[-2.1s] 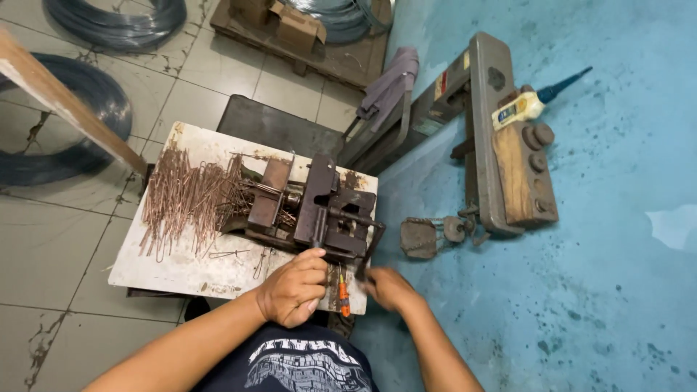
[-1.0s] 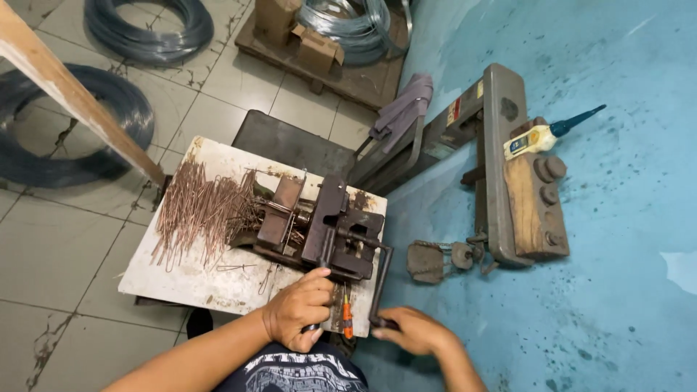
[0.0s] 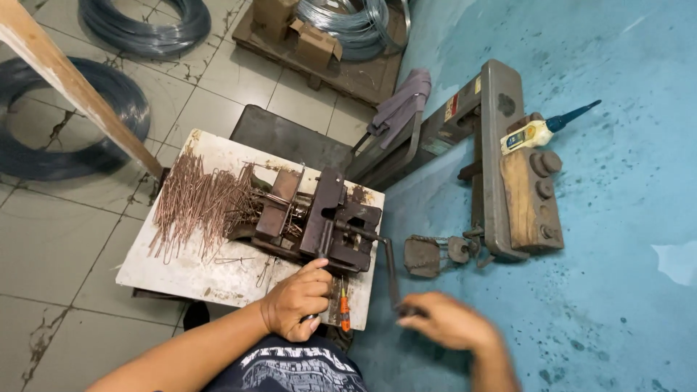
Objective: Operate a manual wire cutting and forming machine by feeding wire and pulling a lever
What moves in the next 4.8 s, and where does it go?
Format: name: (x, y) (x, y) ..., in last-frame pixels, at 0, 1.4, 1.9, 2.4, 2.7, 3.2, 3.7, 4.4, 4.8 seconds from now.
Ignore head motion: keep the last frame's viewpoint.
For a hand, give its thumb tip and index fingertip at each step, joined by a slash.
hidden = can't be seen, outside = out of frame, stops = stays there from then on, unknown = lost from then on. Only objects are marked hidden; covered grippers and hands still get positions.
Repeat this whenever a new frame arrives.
black metal crank handle: (392, 277) (388, 215) (375, 268) (407, 275) (395, 276) (388, 264) (388, 261) stops
black clamp lever with metal plate: (327, 237) (326, 238) (328, 238) (338, 217) (350, 180) (356, 110) (353, 102) stops
left hand: (317, 319)/(314, 312) (321, 318)/(320, 311) (323, 319)/(321, 311) (352, 264)/(349, 277) (380, 152)/(378, 164) (376, 108)/(366, 86) (339, 112)/(336, 80) (219, 214)/(219, 212) (224, 194)/(220, 192)
right hand: (400, 324)/(398, 312) (393, 197)/(398, 187) (349, 301)/(369, 298) (404, 301)/(412, 334) (378, 303)/(392, 321) (369, 278)/(374, 279) (368, 273)/(372, 272) stops

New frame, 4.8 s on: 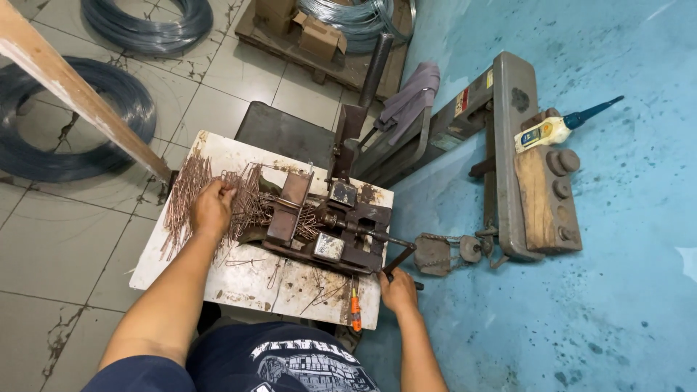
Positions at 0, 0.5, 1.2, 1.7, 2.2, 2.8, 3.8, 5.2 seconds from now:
looped copper wire piece: (227, 185) (222, 160) (315, 230) (316, 222) (315, 218) (310, 219) (305, 205) hidden
left hand: (235, 196)/(231, 194) (230, 180)/(229, 174) (330, 245)/(326, 235) (280, 222)/(275, 205) (305, 240)/(307, 215) (311, 231)/(308, 216) (302, 221)/(307, 220) (335, 185)/(333, 156)
right hand: (378, 273)/(386, 274) (382, 270)/(388, 264) (348, 266)/(346, 260) (369, 241)/(365, 242) (349, 226)/(348, 226) (330, 236)/(334, 237) (397, 264)/(401, 256) (357, 287)/(371, 257)

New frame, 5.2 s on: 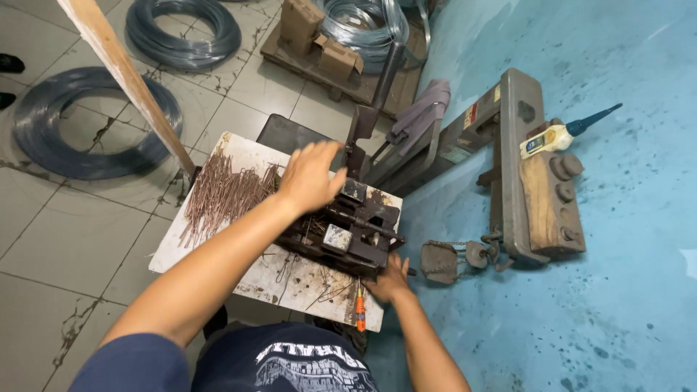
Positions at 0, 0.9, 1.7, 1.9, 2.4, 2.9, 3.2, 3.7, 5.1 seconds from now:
black metal crank handle: (395, 248) (395, 248) (394, 254) (394, 273) (428, 215) (401, 235) (394, 258) (429, 218) (397, 264)
black clamp lever with metal plate: (377, 105) (375, 176) (347, 235) stops
left hand: (345, 174)/(345, 148) (419, 162)/(398, 165) (350, 301)/(344, 295) (351, 324)/(342, 305) (350, 310)/(344, 305) stops
right hand: (362, 284)/(377, 257) (361, 277)/(382, 251) (369, 296)/(378, 279) (387, 314)/(387, 305) (457, 201)/(466, 193) (398, 247)/(397, 230) (381, 293)/(387, 287) (458, 216)/(459, 201) (381, 297)/(387, 295)

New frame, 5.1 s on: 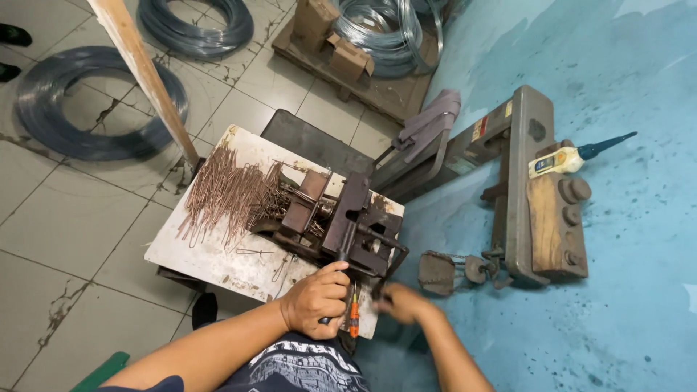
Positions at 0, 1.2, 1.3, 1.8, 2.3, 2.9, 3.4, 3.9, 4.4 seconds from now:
black metal crank handle: (392, 270) (419, 262) (428, 240) (400, 244) (401, 276) (425, 286) (408, 277) stops
black clamp lever with metal plate: (347, 241) (346, 237) (346, 237) (346, 237) (359, 220) (387, 133) (384, 114) (387, 108) (387, 108)
left hand: (340, 315)/(333, 312) (338, 310)/(335, 309) (338, 311)/(334, 309) (338, 314)/(334, 312) (375, 281)/(360, 283) (417, 115)/(411, 91) (372, 153)/(382, 120) (320, 212)/(311, 221) (322, 218)/(330, 214)
right hand: (374, 302)/(380, 301) (433, 297)/(432, 288) (455, 251)/(455, 236) (396, 246)/(396, 248) (379, 299)/(386, 332) (411, 305)/(418, 333) (384, 298)/(397, 300) (384, 293)/(392, 303) (381, 292)/(388, 299)

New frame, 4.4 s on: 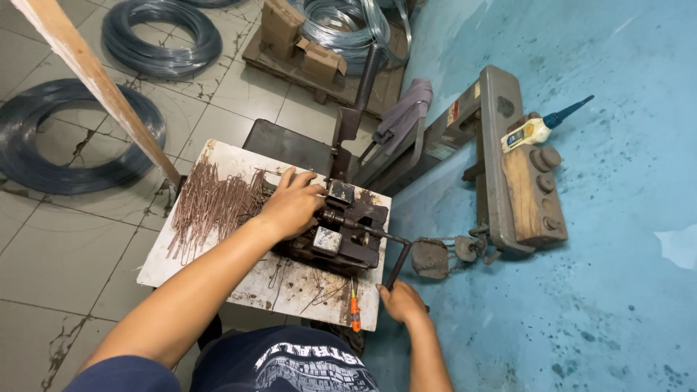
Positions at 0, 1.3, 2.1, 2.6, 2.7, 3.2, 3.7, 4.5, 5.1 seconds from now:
black metal crank handle: (399, 266) (402, 243) (402, 243) (402, 243) (402, 243) (402, 243) (402, 243) (396, 240) (394, 220)
looped copper wire piece: hidden hidden (219, 142) (320, 218) (322, 221) (315, 209) (314, 212) (314, 201) hidden
left hand: (310, 218)/(318, 213) (221, 195)/(236, 203) (233, 155)/(230, 150) (309, 217)/(307, 208) (303, 217)/(300, 205) (299, 220)/(303, 200) (309, 221)/(308, 208) (299, 209)/(308, 205) (298, 227)/(317, 194)
right hand: (379, 284)/(387, 290) (368, 289)/(378, 277) (358, 286)/(356, 285) (349, 242)/(346, 239) (359, 233)/(357, 232) (351, 219)/(350, 221) (327, 230)/(327, 231) (385, 249)/(390, 236) (389, 245)/(395, 212)

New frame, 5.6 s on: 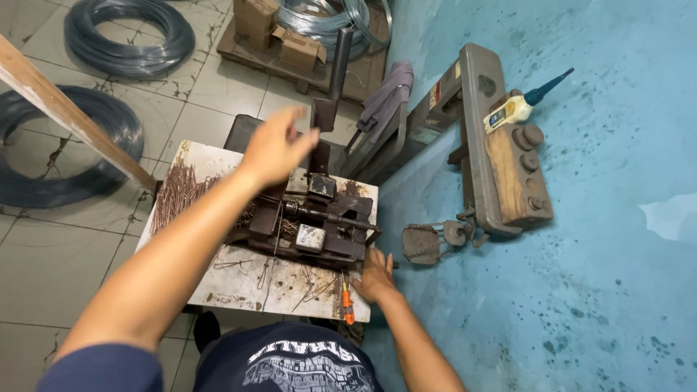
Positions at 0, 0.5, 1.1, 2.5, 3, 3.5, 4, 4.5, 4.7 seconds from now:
black metal crank handle: (372, 240) (373, 239) (388, 260) (380, 217) (395, 227) (374, 242) (400, 201) (374, 259) (390, 259)
black clamp lever with metal plate: (334, 96) (337, 118) (320, 233) stops
left hand: (321, 139)/(307, 116) (366, 112)/(356, 97) (333, 309)/(321, 304) (326, 308)/(317, 305) stops
right hand: (351, 286)/(366, 257) (356, 276)/(366, 245) (405, 298)/(400, 285) (377, 216)/(374, 211) (425, 245)/(424, 240) (376, 268)/(378, 266) (420, 187)/(422, 174) (366, 293)/(371, 283) (404, 296)/(405, 292)

